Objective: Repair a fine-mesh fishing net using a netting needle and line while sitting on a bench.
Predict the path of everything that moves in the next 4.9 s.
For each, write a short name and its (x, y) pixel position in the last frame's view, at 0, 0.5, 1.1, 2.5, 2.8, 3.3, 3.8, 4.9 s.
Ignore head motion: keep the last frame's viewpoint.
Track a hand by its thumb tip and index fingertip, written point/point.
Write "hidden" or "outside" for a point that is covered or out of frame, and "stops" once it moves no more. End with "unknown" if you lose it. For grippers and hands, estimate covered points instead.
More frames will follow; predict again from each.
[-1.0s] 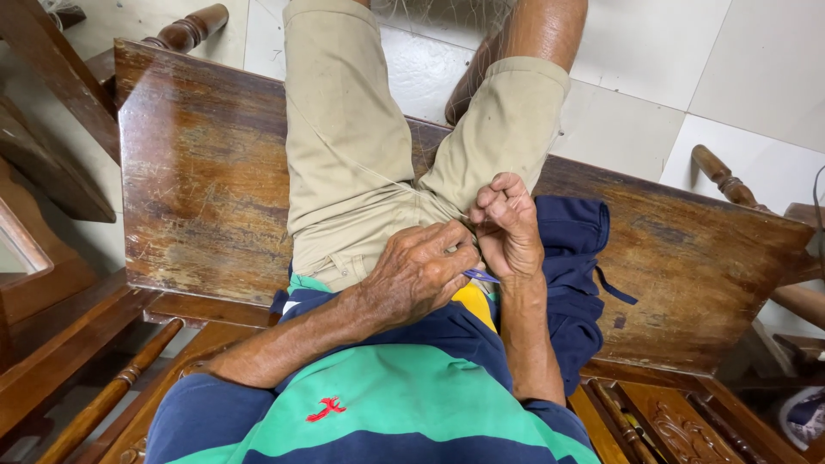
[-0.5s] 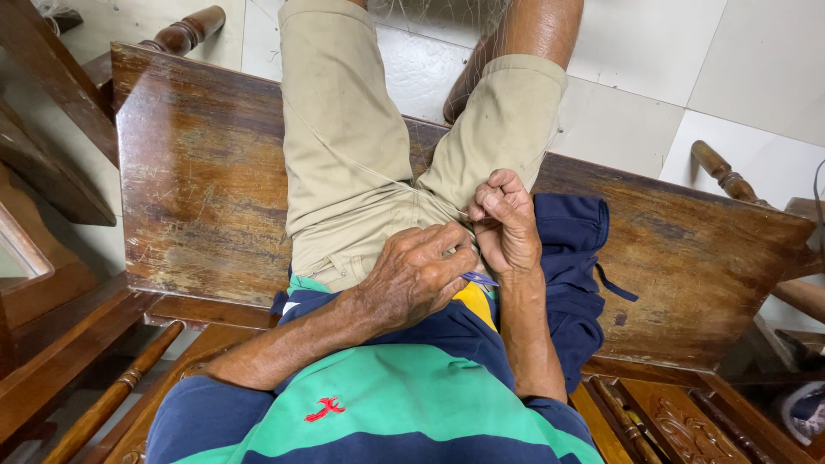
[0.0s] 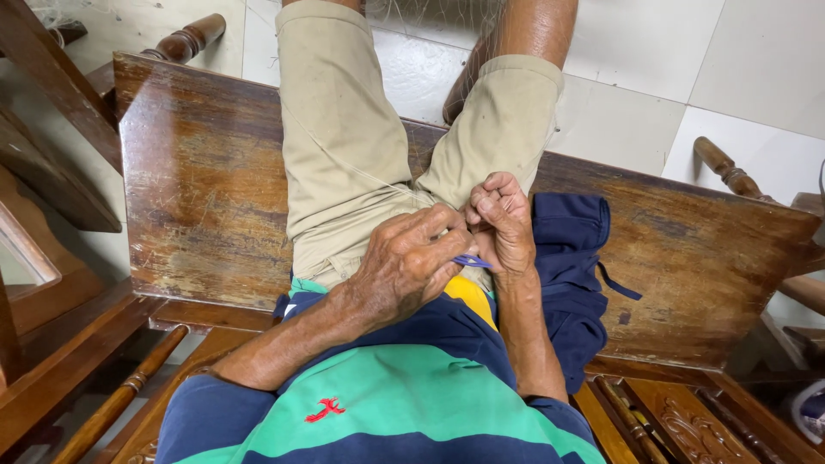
blue netting needle: (469, 262) (465, 272) (477, 281) (480, 174) (536, 182) hidden hidden (544, 291)
clear fine-mesh fishing net: (462, 213) (462, 210) (463, 207) (487, 213) (529, 206) (551, 203) (561, 202) (535, 206)
left hand: (469, 249)/(468, 250) (466, 265)/(452, 277) (474, 276)/(461, 280) (465, 193)/(479, 175) (519, 163)/(516, 170) (562, 187)/(549, 179) (556, 199)/(547, 196) (539, 271)/(558, 258)
right hand: (479, 202)/(489, 186) (483, 192)/(495, 181) (505, 191)/(503, 170) (501, 206)/(522, 186) (517, 206)/(538, 184) (529, 210)/(557, 185) (539, 210)/(557, 185) (487, 208)/(508, 193)

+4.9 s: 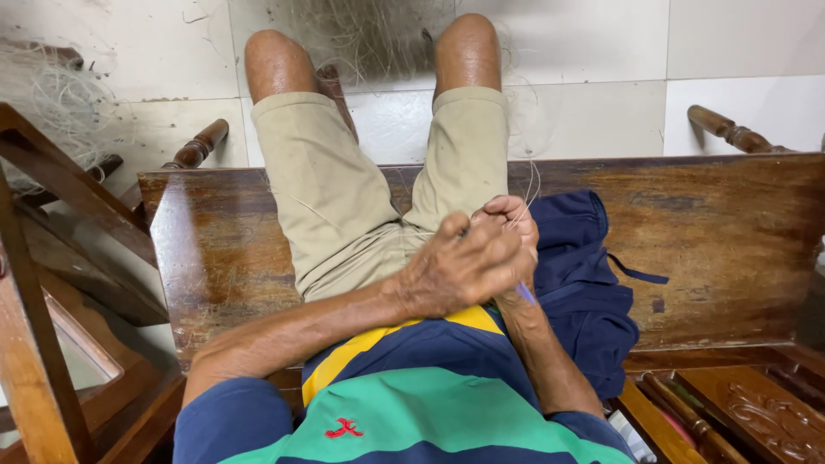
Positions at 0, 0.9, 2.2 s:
blue netting needle: (523, 291) (536, 336) (551, 382)
clear fine-mesh fishing net: (511, 213) (460, 229) (450, 216)
left hand: (514, 272)/(530, 256) (535, 348)/(549, 336) (538, 394)/(567, 398)
right hand: (466, 225)/(484, 207) (496, 211)/(477, 198) (469, 179)/(473, 183)

